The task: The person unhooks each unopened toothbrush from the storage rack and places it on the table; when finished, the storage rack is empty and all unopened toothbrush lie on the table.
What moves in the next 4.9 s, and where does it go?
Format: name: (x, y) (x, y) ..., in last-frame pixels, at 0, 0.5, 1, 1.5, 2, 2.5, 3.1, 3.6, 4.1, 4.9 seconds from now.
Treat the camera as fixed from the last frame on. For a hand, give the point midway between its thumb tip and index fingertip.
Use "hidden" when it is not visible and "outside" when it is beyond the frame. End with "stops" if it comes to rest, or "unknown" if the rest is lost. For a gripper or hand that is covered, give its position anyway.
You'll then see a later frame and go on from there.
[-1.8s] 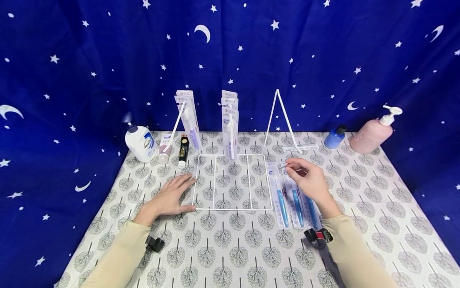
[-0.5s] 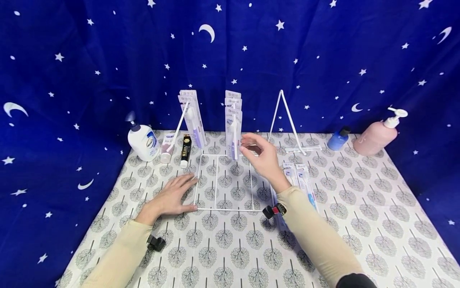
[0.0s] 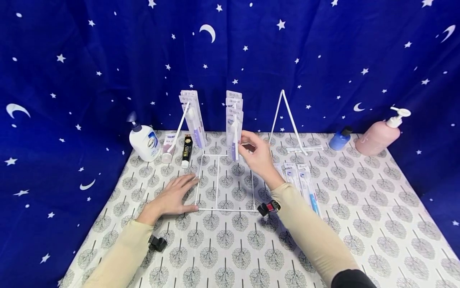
packaged purple toothbrush: (234, 134) (233, 139) (234, 144) (233, 151) (234, 159) (234, 170) (235, 186) (235, 195) (241, 202) (312, 181)
right hand: (245, 140) (243, 142) (246, 147) (245, 154) (246, 162) (251, 168) (253, 184) (254, 193) (260, 199) (331, 183)

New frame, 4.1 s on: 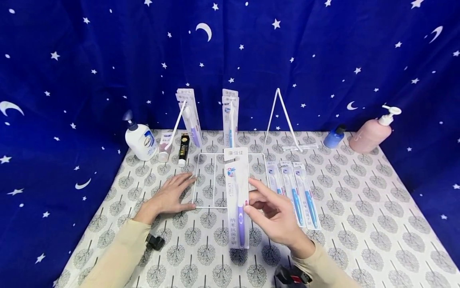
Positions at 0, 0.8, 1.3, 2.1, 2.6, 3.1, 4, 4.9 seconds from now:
packaged purple toothbrush: (238, 198) (301, 167) (323, 166) (320, 176) (321, 183) (320, 191) (321, 193) (317, 188)
right hand: (257, 195) (326, 178) (344, 170) (335, 171) (334, 176) (331, 182) (332, 187) (318, 175)

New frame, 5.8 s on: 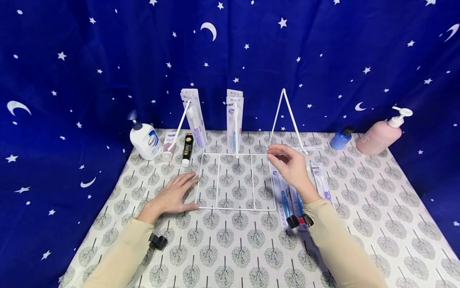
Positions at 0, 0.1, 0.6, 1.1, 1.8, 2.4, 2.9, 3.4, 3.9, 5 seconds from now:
packaged blue toothbrush: (234, 126) (234, 126) (234, 126) (234, 126) (236, 125) (235, 127) (235, 133) (236, 142) (236, 150) (236, 169)
right hand: (277, 153) (273, 150) (261, 139) (253, 129) (248, 124) (247, 127) (248, 133) (248, 141) (249, 150) (250, 170)

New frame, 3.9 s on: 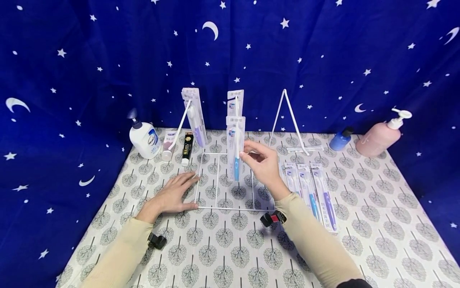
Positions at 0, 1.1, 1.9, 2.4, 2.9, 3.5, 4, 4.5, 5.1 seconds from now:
packaged blue toothbrush: (236, 150) (237, 170) (237, 184) (237, 190) (252, 192) (301, 189) (337, 172) (339, 178) (343, 192)
right hand: (249, 150) (251, 170) (251, 183) (252, 187) (267, 192) (319, 186) (354, 167) (355, 170) (352, 181)

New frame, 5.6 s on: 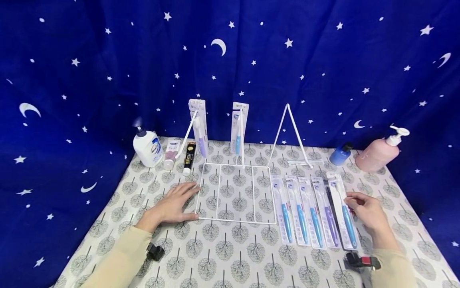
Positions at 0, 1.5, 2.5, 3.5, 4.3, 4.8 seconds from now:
right hand: (353, 197) (351, 204) (327, 182) (278, 153) (257, 133) (252, 130)

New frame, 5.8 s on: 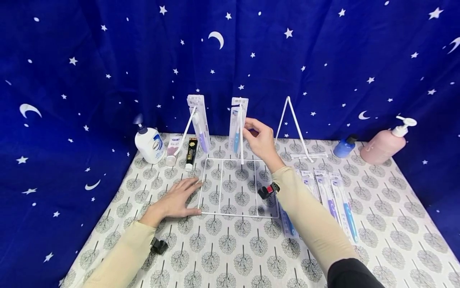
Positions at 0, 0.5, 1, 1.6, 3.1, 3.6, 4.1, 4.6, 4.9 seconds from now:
packaged blue toothbrush: (238, 126) (239, 131) (239, 137) (238, 147) (241, 178) (241, 186) (244, 191) (280, 191) (307, 190)
right hand: (249, 125) (251, 128) (251, 135) (251, 146) (253, 179) (254, 186) (258, 192) (294, 192) (324, 191)

